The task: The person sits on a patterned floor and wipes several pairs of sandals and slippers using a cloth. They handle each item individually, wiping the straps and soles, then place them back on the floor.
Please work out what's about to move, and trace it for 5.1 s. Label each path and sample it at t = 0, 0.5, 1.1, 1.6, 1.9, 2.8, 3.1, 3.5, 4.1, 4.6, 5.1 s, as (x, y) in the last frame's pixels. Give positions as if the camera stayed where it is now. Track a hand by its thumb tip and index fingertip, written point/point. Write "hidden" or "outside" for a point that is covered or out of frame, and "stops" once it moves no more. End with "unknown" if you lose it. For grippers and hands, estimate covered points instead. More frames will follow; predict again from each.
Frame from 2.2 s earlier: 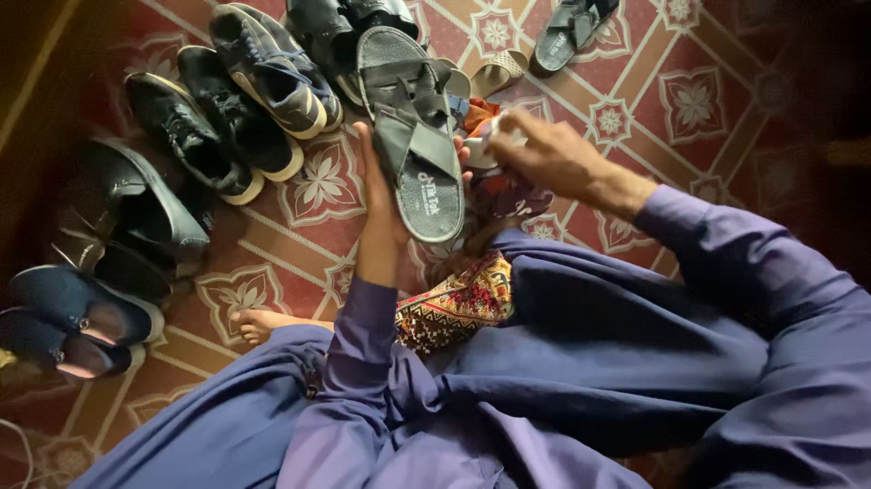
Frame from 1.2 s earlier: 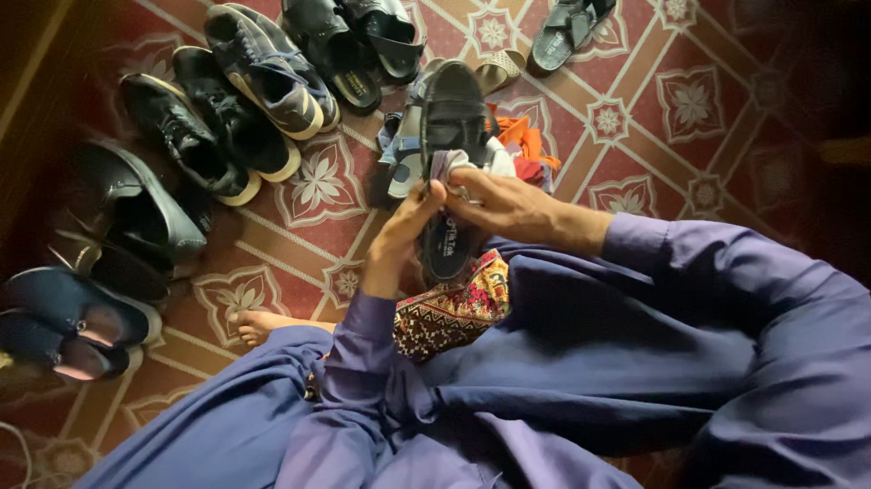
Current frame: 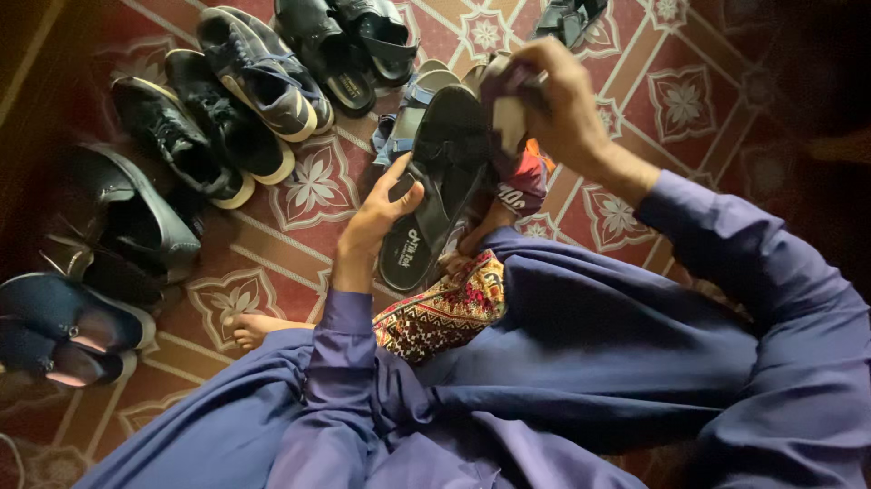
black cross-strap sandal: (435, 187) (401, 165) (391, 158) (385, 164) (376, 173) (419, 166) (440, 184) (450, 196) (450, 178) (453, 186) (466, 171)
purple, white and red cloth: (514, 136) (483, 178) (465, 161) (469, 179) (468, 190) (471, 150) (505, 158) (494, 161) (496, 154) (487, 164) (515, 155)
left hand: (421, 186)/(412, 149) (377, 157)/(404, 162) (366, 154)/(403, 165) (363, 154)/(400, 160) (352, 168)/(381, 160) (410, 166)/(414, 159) (441, 195)/(432, 165) (449, 219)/(421, 166) (436, 209)/(420, 189) (444, 208)/(425, 190) (463, 229)/(430, 178)
right hand: (517, 88)/(514, 63) (454, 234)/(435, 203) (472, 170)/(448, 141) (448, 243)/(428, 221) (455, 253)/(435, 248) (459, 144)/(464, 122) (495, 120)/(493, 108) (467, 137)/(458, 127) (477, 137)/(461, 119) (465, 149)/(445, 143) (505, 118)/(499, 90)

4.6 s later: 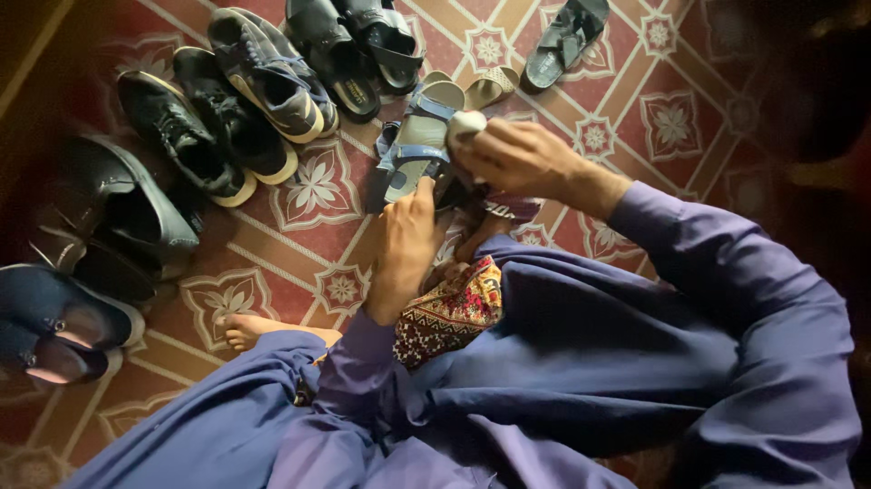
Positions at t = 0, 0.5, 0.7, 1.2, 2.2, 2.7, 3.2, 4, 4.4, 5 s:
black cross-strap sandal: (456, 190) (471, 176) (469, 152) (443, 129) (446, 144) (440, 173) (451, 173) (450, 182) (461, 180) (450, 195)
purple, white and red cloth: (493, 170) (518, 163) (526, 157) (514, 131) (465, 171) (475, 176) (485, 166) (488, 187) (496, 178) (490, 166)
left hand: (446, 211)/(428, 193) (465, 233)/(436, 181) (435, 213)/(417, 173) (409, 191)/(403, 151) (427, 204)/(420, 153) (451, 185)/(425, 153) (454, 197)/(430, 148) (450, 206)/(432, 163) (471, 225)/(438, 147) (475, 224)/(443, 146)
right hand: (472, 154)/(453, 147) (511, 127)/(506, 100) (543, 94)/(535, 78) (509, 95)/(504, 70) (467, 193)/(438, 169) (470, 165)/(456, 130) (478, 152)/(462, 123) (477, 158)/(457, 136) (476, 145)/(460, 124) (488, 142)/(462, 108)

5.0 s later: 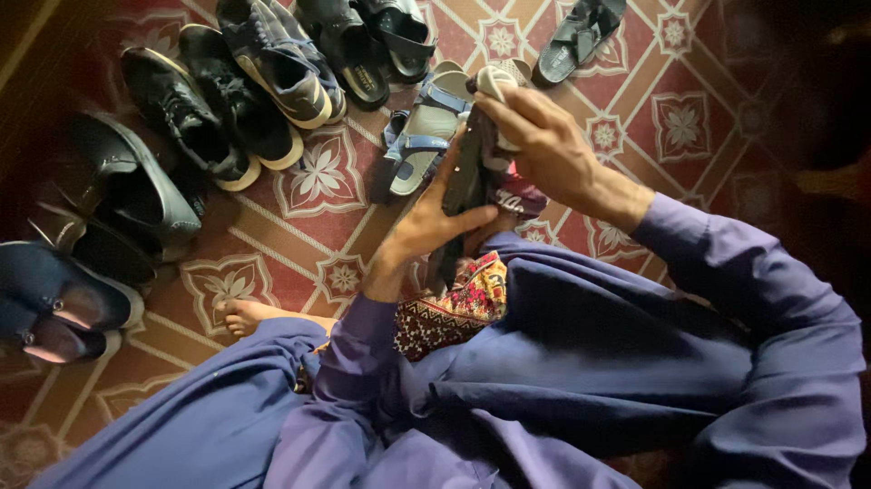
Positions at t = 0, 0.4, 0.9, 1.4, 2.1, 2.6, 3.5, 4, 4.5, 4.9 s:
black cross-strap sandal: (463, 183) (450, 189) (447, 184) (450, 197) (434, 168) (453, 56) outside stops
purple, white and red cloth: (506, 156) (470, 141) (468, 160) (481, 153) (535, 161) (516, 169) (517, 161) (526, 154) (534, 153) (542, 151)
left hand: (486, 215)/(458, 134) (472, 216)/(449, 137) (474, 213)/(439, 131) (417, 160)/(467, 159) (422, 144)/(425, 133) (416, 41)/(417, 41) (554, 48)/(528, 14) (538, 82)/(527, 29) (547, 86)/(532, 28) (552, 84)/(545, 79)
right hand: (505, 132)/(482, 94) (469, 208)/(453, 153) (476, 210)/(454, 176) (472, 205)/(449, 171) (582, 154)/(587, 151) (536, 197)/(533, 191) (547, 173)/(540, 165) (557, 156)/(551, 148) (569, 155)/(562, 143) (589, 146)/(580, 133)

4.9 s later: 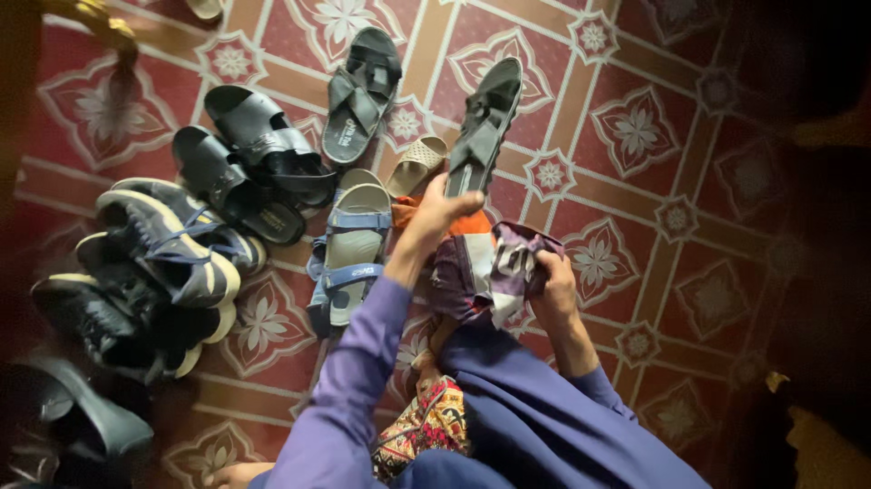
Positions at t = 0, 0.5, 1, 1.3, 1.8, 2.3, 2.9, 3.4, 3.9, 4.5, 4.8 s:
black cross-strap sandal: (485, 130) (388, 290) outside outside (185, 452) (197, 455) (156, 482) outside (116, 458) (145, 476) (212, 465)
purple, white and red cloth: (493, 272) (466, 300) (380, 447) outside (277, 478) outside (275, 475) (287, 480) outside (318, 481) (300, 437)
left hand: (477, 198)/(471, 182) (385, 399)/(364, 320) outside/(266, 415) outside/(244, 429) (187, 446)/(266, 383) (197, 446)/(295, 382) (131, 466)/(222, 392) outside/(190, 404) (151, 449)/(199, 379) (138, 470)/(224, 387) (201, 457)/(265, 378)
right hand: (540, 254)/(528, 234) (443, 322)/(427, 271) (403, 443)/(380, 413) outside outside outside outside/(252, 488) outside/(260, 475) outside outside (348, 430)/(249, 412)

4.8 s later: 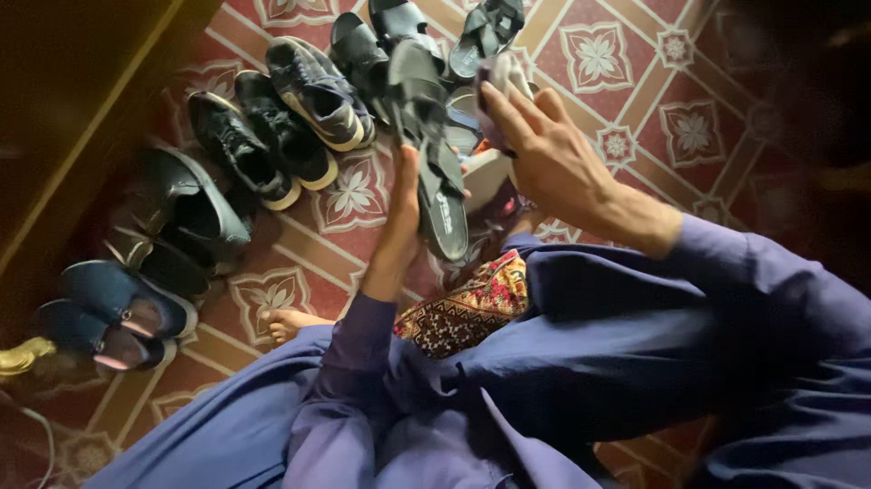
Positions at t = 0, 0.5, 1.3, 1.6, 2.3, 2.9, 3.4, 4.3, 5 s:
black cross-strap sandal: (427, 147) (478, 180) (473, 179) (428, 160) (385, 163) (366, 125) (402, 121) (451, 126) (424, 159)
purple, white and red cloth: (498, 143) (526, 128) (521, 127) (479, 166) (485, 201) (495, 225) (485, 231) (483, 148) (479, 178)
left hand: (406, 153)/(440, 145) (469, 210)/(454, 137) (467, 181)/(437, 137) (448, 162)/(398, 128) (368, 151)/(375, 145) (390, 186)/(337, 130) (463, 200)/(400, 153) (439, 173)/(439, 127) (423, 162)/(433, 149)
right hand: (525, 157)/(494, 92) (533, 116)/(522, 55) (514, 103)/(518, 106) (479, 179)/(460, 154) (465, 236)/(464, 165) (461, 205)/(457, 216) (472, 184)/(458, 208) (480, 181)/(448, 146) (504, 195)/(474, 166)

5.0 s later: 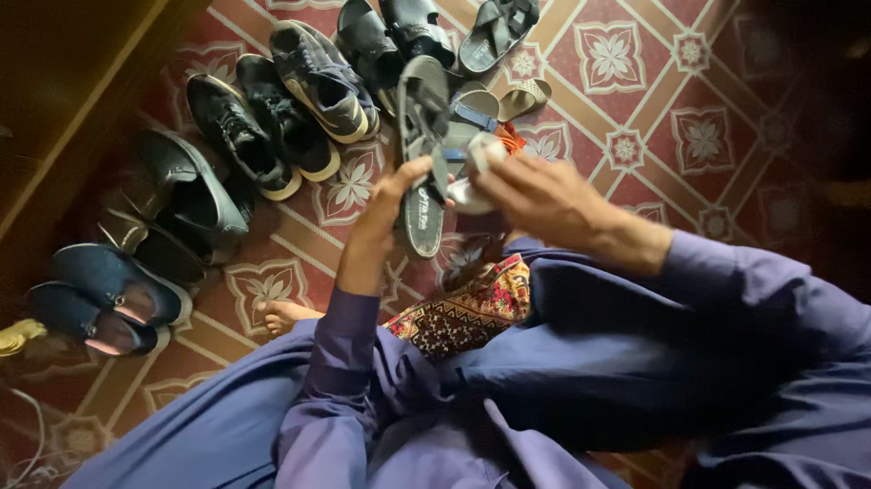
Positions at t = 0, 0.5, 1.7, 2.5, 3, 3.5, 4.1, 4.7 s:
black cross-strap sandal: (423, 155) (468, 187) (495, 153) (449, 137) (531, 39) (504, 45) stops
purple, white and red cloth: (479, 177) (523, 175) (525, 186) (531, 193) (523, 155) (506, 155) (503, 166) (431, 153)
left hand: (422, 157)/(433, 145) (465, 224)/(465, 152) (477, 227)/(473, 145) (441, 156)/(438, 147) (499, 208)/(489, 191) (476, 201)/(474, 192) (457, 199)/(479, 174) (397, 172)/(393, 130)
right hand: (503, 195)/(474, 164) (523, 129)/(517, 85) (522, 146)/(507, 154) (493, 188)/(475, 204) (525, 81)/(524, 101) (489, 74)/(488, 96) (508, 112)/(488, 101) (489, 190)/(465, 171)

